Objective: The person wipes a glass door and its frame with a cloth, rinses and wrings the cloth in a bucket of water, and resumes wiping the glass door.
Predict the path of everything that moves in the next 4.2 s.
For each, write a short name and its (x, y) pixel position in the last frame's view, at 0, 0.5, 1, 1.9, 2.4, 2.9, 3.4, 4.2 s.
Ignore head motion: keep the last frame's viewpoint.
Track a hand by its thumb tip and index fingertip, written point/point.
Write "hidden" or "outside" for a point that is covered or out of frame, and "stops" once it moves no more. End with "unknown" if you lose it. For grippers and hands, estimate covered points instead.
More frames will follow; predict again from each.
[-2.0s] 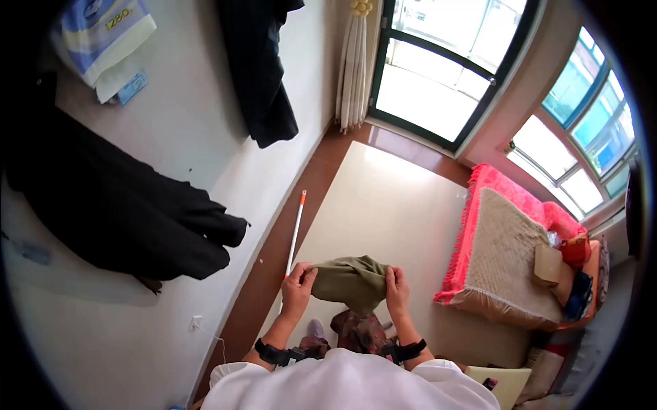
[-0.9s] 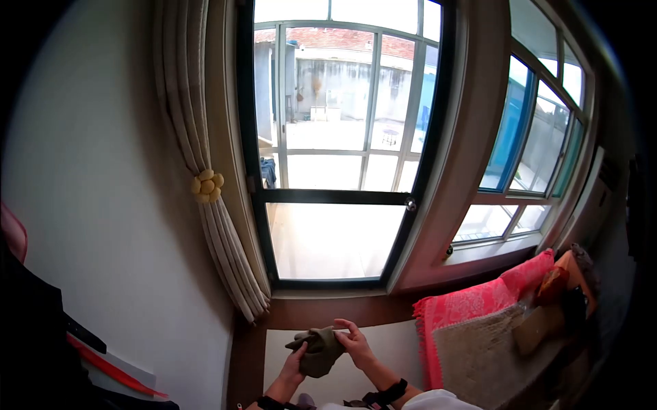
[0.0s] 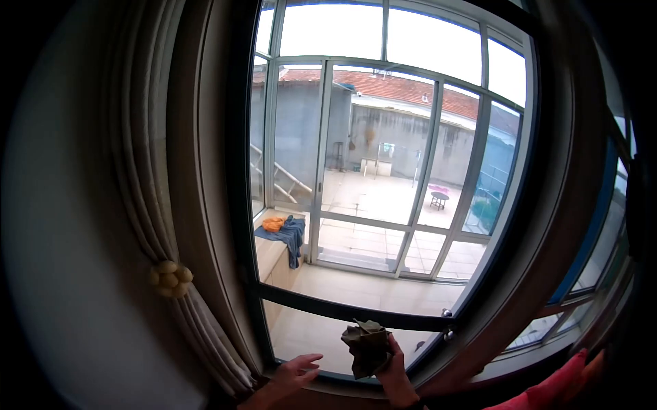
olive green cloth: (366, 347) (464, 104) (274, 47) (526, 59) outside outside (254, 32) (502, 92)
left hand: (316, 372)/(319, 356) (212, 322)/(213, 313) (241, 229)/(241, 218) (252, 143)/(247, 127) (247, 141)/(246, 125) (245, 145)/(244, 128) (243, 143)/(242, 126) (222, 222)/(220, 210)
right hand: (391, 336)/(376, 330) (442, 96)/(457, 84) (261, 58)/(258, 49) (527, 40)/(527, 34) outside outside (228, 39)/(234, 29) (488, 86)/(496, 77)

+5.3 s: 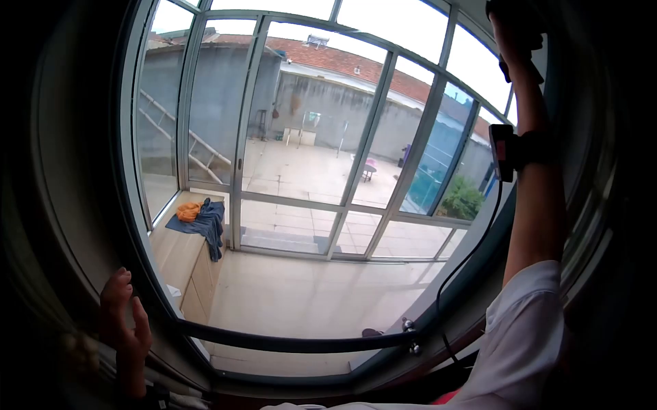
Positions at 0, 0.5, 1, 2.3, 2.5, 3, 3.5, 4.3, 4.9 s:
olive green cloth: (516, 29) (154, 85) (522, 186) (513, 192) (479, 259) (203, 235) (347, 210) (269, 283) (229, 332)
left hand: (133, 301)/(129, 287) (132, 302)/(119, 284) (126, 345)/(120, 331) (159, 338)/(155, 324) (165, 334)/(162, 321) (142, 342)/(135, 330) (174, 359)/(170, 345) (167, 383)/(160, 371) (176, 398)/(169, 386)
right hand: (489, 17)/(499, 13) (128, 119)/(134, 81) (512, 178)/(519, 171) (482, 198)/(503, 187) (464, 257)/(479, 252) (185, 264)/(184, 247) (305, 247)/(319, 225) (240, 295)/(247, 279) (242, 340)/(228, 334)

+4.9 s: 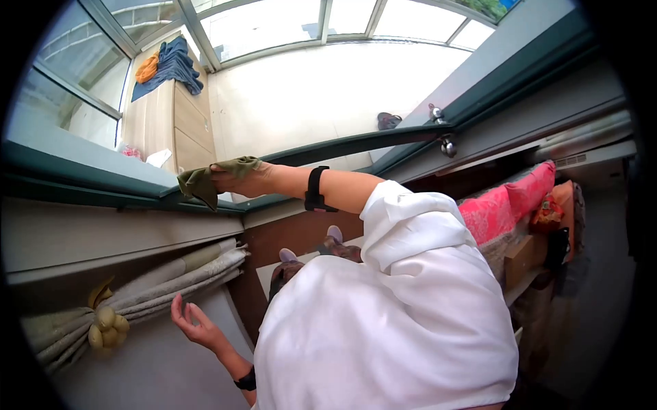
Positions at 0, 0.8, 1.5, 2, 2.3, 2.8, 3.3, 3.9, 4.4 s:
olive green cloth: (210, 180) (466, 123) (490, 107) (512, 110) (437, 130) (391, 215) (428, 321) (434, 381) (451, 376)
left hand: (190, 307)/(177, 299) (263, 209)/(261, 189) (246, 212)/(246, 192) (286, 193)/(289, 173) (346, 170)/(358, 155) (364, 217)/(368, 199) (427, 302)/(431, 299) (441, 376)/(444, 368) (458, 371)/(459, 369)
right hand: (229, 182)/(211, 184) (448, 111)/(465, 110) (463, 98)/(479, 96) (492, 96)/(504, 96) (415, 124)/(428, 118) (408, 223)/(407, 211) (427, 339)/(430, 331) (427, 394)/(430, 387) outside

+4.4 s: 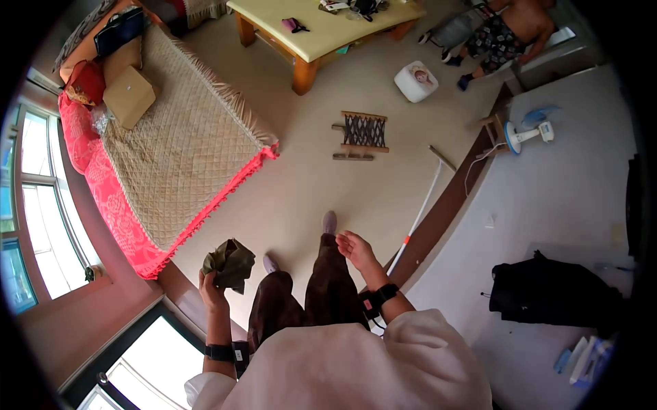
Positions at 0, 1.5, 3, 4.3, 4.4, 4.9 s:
olive green cloth: (230, 264) (268, 110) outside (378, 21) (378, 24) (380, 31)
wooden folding stool with woven seat: (363, 132) (363, 132) (350, 91) (338, 87) stops
left hand: (212, 274)/(210, 265) (258, 99)/(251, 103) outside (379, 11)/(380, 19) (379, 13)/(380, 20) (383, 20)/(384, 27)
right hand: (349, 232)/(344, 230) (357, 136)/(355, 142) (350, 95)/(354, 107) (331, 90)/(334, 97) stops

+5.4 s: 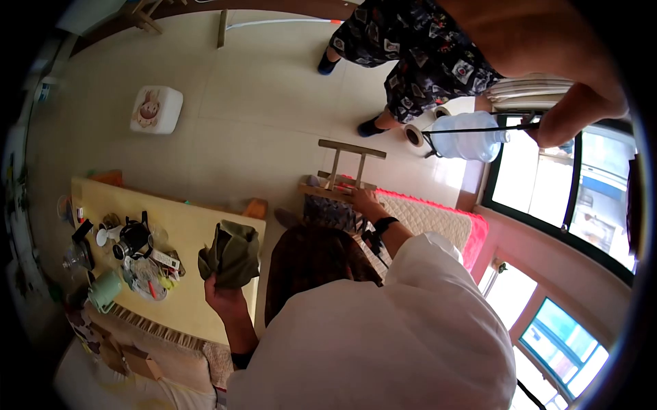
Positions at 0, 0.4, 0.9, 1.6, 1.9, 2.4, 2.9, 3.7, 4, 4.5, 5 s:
olive green cloth: (231, 254) (235, 264) (246, 270) (259, 261) (254, 248) (244, 246) (271, 240) (312, 80) (301, 64) (174, 131) (107, 113)
wooden folding stool with woven seat: (337, 199) (333, 197) (296, 174) (262, 180) (269, 174) (262, 174) stops
left hand: (210, 276)/(210, 254) (218, 289)/(215, 270) (234, 288)/(233, 274) (248, 275)/(248, 269) (249, 267)/(245, 260) (241, 259)/(234, 254) (246, 264)/(240, 255) (294, 100)/(319, 96) (278, 71)/(287, 64) (156, 133)/(160, 138) (94, 117)/(105, 123)
right hand: (354, 205)/(352, 193) (350, 195)/(349, 184) (311, 174)/(314, 165) (282, 175)/(283, 167) (287, 167)/(291, 156) (248, 233)/(245, 225) (304, 223)/(303, 203) (343, 80)/(328, 78) (344, 63)/(330, 60) (340, 9)/(340, 12) outside

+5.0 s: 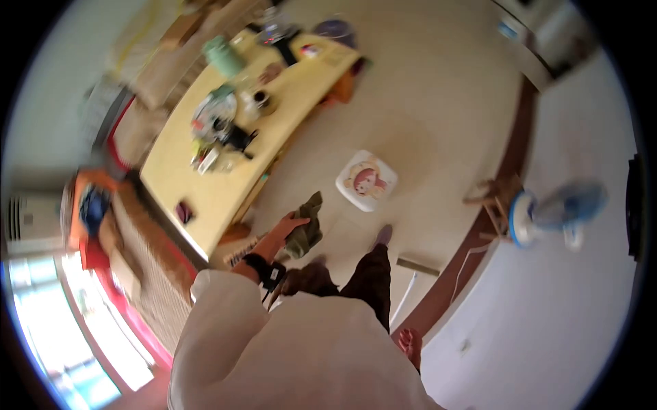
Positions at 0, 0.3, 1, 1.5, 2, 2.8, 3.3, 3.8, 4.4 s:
olive green cloth: (305, 228) (309, 276) (358, 361) (390, 269) (420, 115) (484, 26) outside (513, 3) (518, 5)
left hand: (308, 216)/(305, 213) (302, 269)/(300, 265) (357, 358)/(352, 357) (393, 269)/(380, 267) (423, 109)/(409, 109) (485, 23)/(477, 24) outside (513, 1)/(507, 2) (522, 4)/(517, 3)
right hand: (413, 329)/(411, 328) (464, 256)/(460, 258) (446, 195)/(445, 195) (515, 163)/(513, 165) (542, 133)/(540, 134) (560, 68)/(559, 69) (559, 50)/(558, 52) (545, 17)/(544, 18) (519, 1)/(517, 0)

